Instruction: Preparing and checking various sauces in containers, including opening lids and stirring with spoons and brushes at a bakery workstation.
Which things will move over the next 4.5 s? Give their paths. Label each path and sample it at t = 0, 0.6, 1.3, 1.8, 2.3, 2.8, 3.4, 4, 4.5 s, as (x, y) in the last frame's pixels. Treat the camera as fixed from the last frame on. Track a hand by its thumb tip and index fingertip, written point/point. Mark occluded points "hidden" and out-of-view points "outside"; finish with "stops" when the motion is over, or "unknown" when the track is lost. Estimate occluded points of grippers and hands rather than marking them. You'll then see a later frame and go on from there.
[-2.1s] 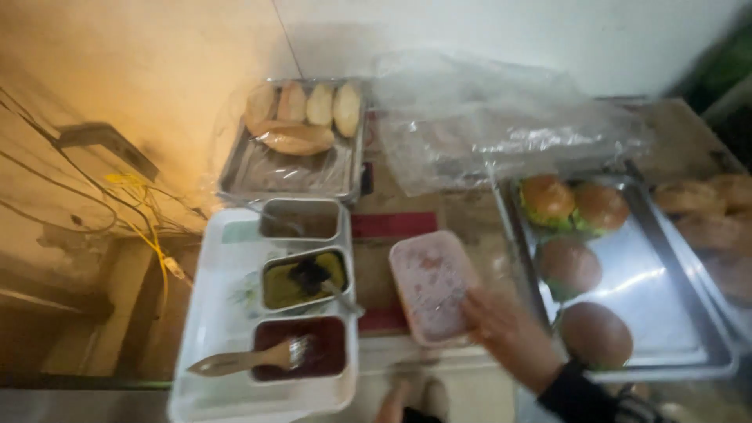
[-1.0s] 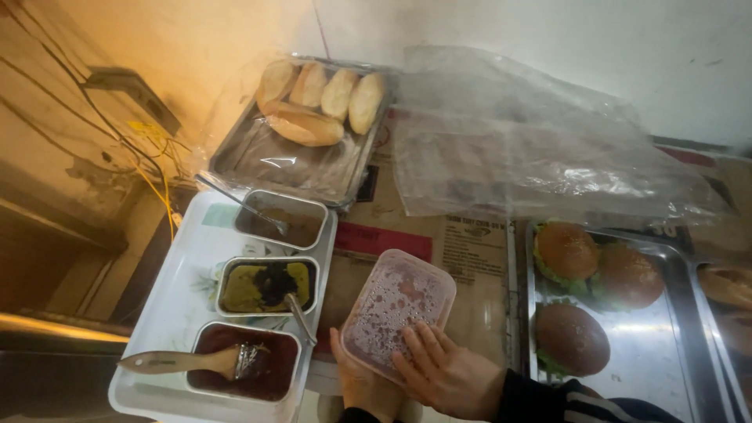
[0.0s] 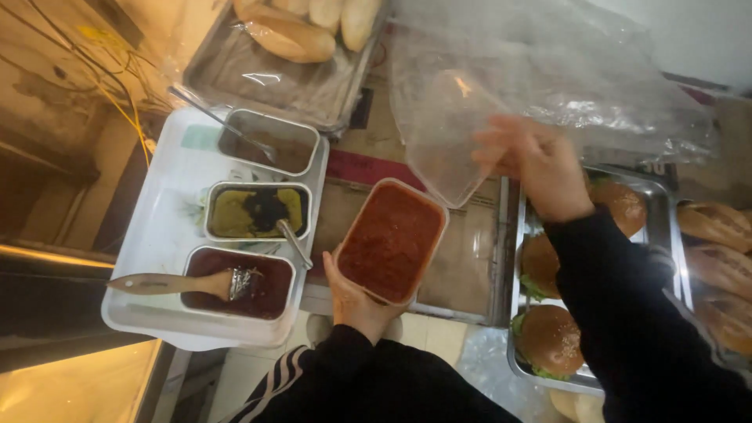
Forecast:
clear plastic lid: (456, 139) (447, 191) stops
metal spoon: (293, 241) (293, 241) (293, 241) (279, 236) (285, 213) (282, 207) (284, 211) (381, 219) (415, 245)
left hand: (421, 294)/(332, 246) (394, 334)/(322, 277) (246, 335)/(244, 332) (256, 336)/(242, 328) (225, 340)/(204, 326) (224, 338)/(185, 319) (207, 340)/(144, 349) (192, 343)/(180, 333) (201, 344)/(189, 335)
right hand: (518, 122)/(491, 116) (474, 228)/(500, 224) (313, 270)/(292, 249) (317, 244)/(283, 249) (319, 221)/(302, 213) (340, 227)/(321, 214) (333, 228)/(322, 214) (415, 277)/(406, 253) (457, 271)/(444, 273)

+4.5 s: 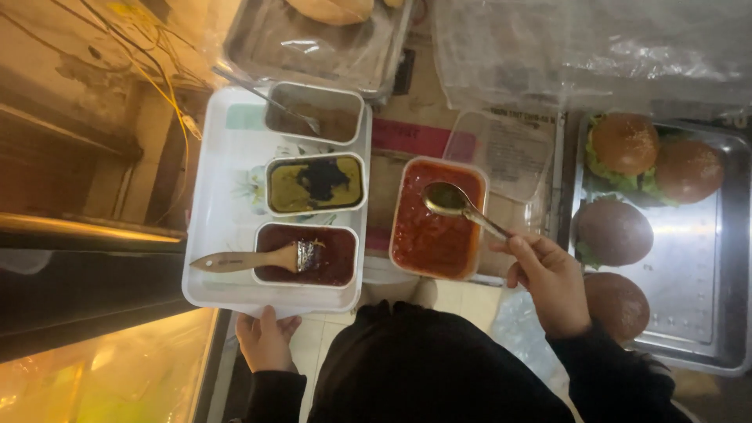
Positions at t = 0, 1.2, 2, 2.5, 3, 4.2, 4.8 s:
metal spoon: (470, 213) (447, 256) (444, 238) (346, 257) (405, 245) (445, 258) (453, 247)
left hand: (267, 310)/(253, 302) (405, 308)/(389, 272) (294, 315)/(257, 286) (257, 291)/(233, 271) (281, 314)/(253, 311) (410, 301)/(428, 264) (383, 320)/(400, 288)
right hand: (515, 238)/(500, 240) (479, 268)/(471, 264) (493, 252)/(480, 247) (380, 281)/(369, 276) (455, 258)/(442, 247) (484, 273)/(478, 269) (500, 263)/(505, 281)

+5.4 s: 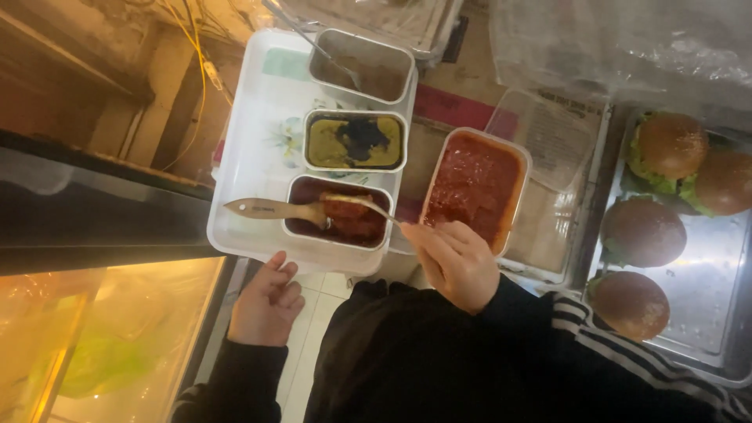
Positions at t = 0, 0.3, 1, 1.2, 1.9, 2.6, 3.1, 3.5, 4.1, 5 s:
metal spoon: (371, 207) (389, 205) (484, 219) (483, 217) (489, 232) (471, 240) (501, 224) stops
left hand: (285, 272)/(284, 258) (296, 281)/(290, 270) (428, 278)/(445, 253) (438, 270)/(461, 246) (430, 266)/(456, 248) (433, 260)/(463, 247) (406, 273)/(432, 253) (346, 290)/(373, 265) (345, 288)/(372, 263) (350, 284)/(378, 258)
right hand: (413, 242)/(406, 226) (439, 230)/(430, 221) (531, 241)/(520, 235) (526, 233)/(511, 230) (536, 246)/(532, 256) (511, 257)/(496, 254) (551, 248)/(536, 244) (551, 249)/(536, 245) (543, 250)/(530, 247) (537, 248)/(522, 243)

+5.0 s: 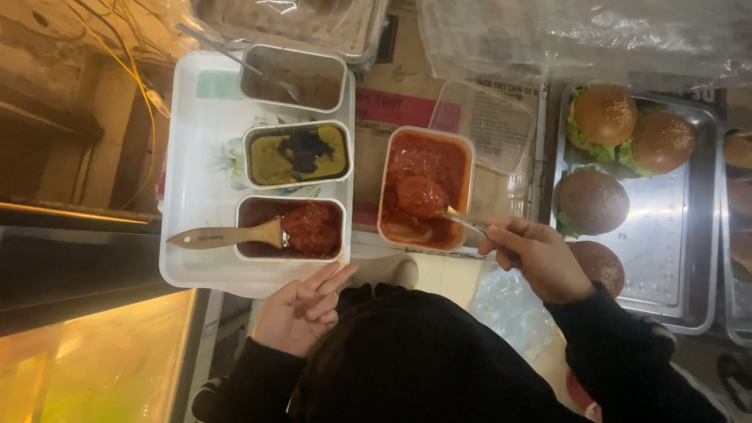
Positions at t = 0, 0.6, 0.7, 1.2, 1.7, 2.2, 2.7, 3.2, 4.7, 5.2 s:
metal spoon: (452, 214) (449, 211) (448, 213) (447, 218) (449, 219) (449, 218) (448, 220) (448, 222) (424, 213) (300, 240)
wooden-handled pastry brush: (231, 236) (231, 236) (231, 236) (229, 239) (210, 249) (225, 254) (199, 208) stops
metal tin of dark red sauce: (290, 229) (290, 229) (290, 229) (256, 236) (253, 239) (253, 239) (253, 239) (254, 238) (291, 242) (292, 240)
left hand: (315, 296)/(342, 265) (220, 261)/(198, 259) (210, 239)/(199, 240) (225, 235)/(225, 231) (207, 259)/(197, 248) (211, 267)/(216, 253) (157, 211)/(175, 193) (190, 212)/(190, 204) (307, 308)/(300, 257) (311, 314)/(294, 264)
right hand: (492, 231)/(479, 228) (489, 229)/(477, 224) (488, 233)/(476, 224) (488, 235)/(477, 228) (491, 237)/(475, 231) (489, 235)/(475, 231) (488, 237)/(472, 232) (487, 239)/(476, 233) (473, 234)/(457, 229) (348, 262)/(328, 260)

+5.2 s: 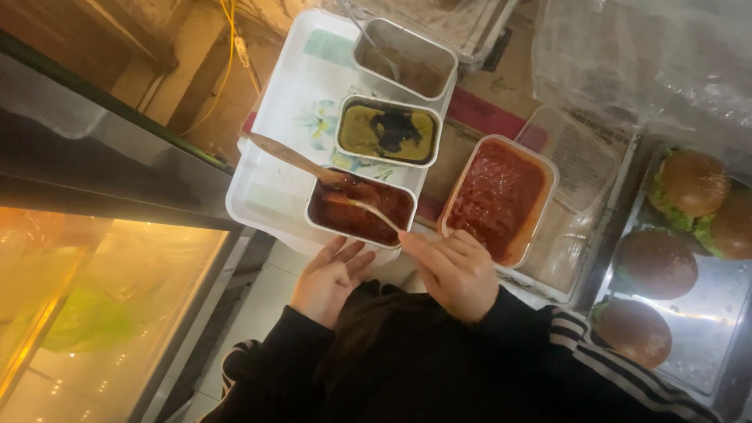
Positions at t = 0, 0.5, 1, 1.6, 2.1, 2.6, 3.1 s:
metal spoon: (374, 210) (429, 219) (509, 217) (504, 222) (515, 225) (510, 220) (497, 211)
left hand: (352, 285)/(343, 235) (374, 298)/(389, 255) (427, 293)/(438, 254) (432, 284)/(425, 243) (425, 277)/(398, 243) (418, 280)/(392, 247) (456, 270)/(438, 220)
right hand: (412, 246)/(396, 237) (484, 249)/(472, 236) (540, 252)/(533, 244) (545, 246)/(523, 239) (558, 249)/(535, 244) (560, 236)/(541, 238) (539, 223)/(518, 224)

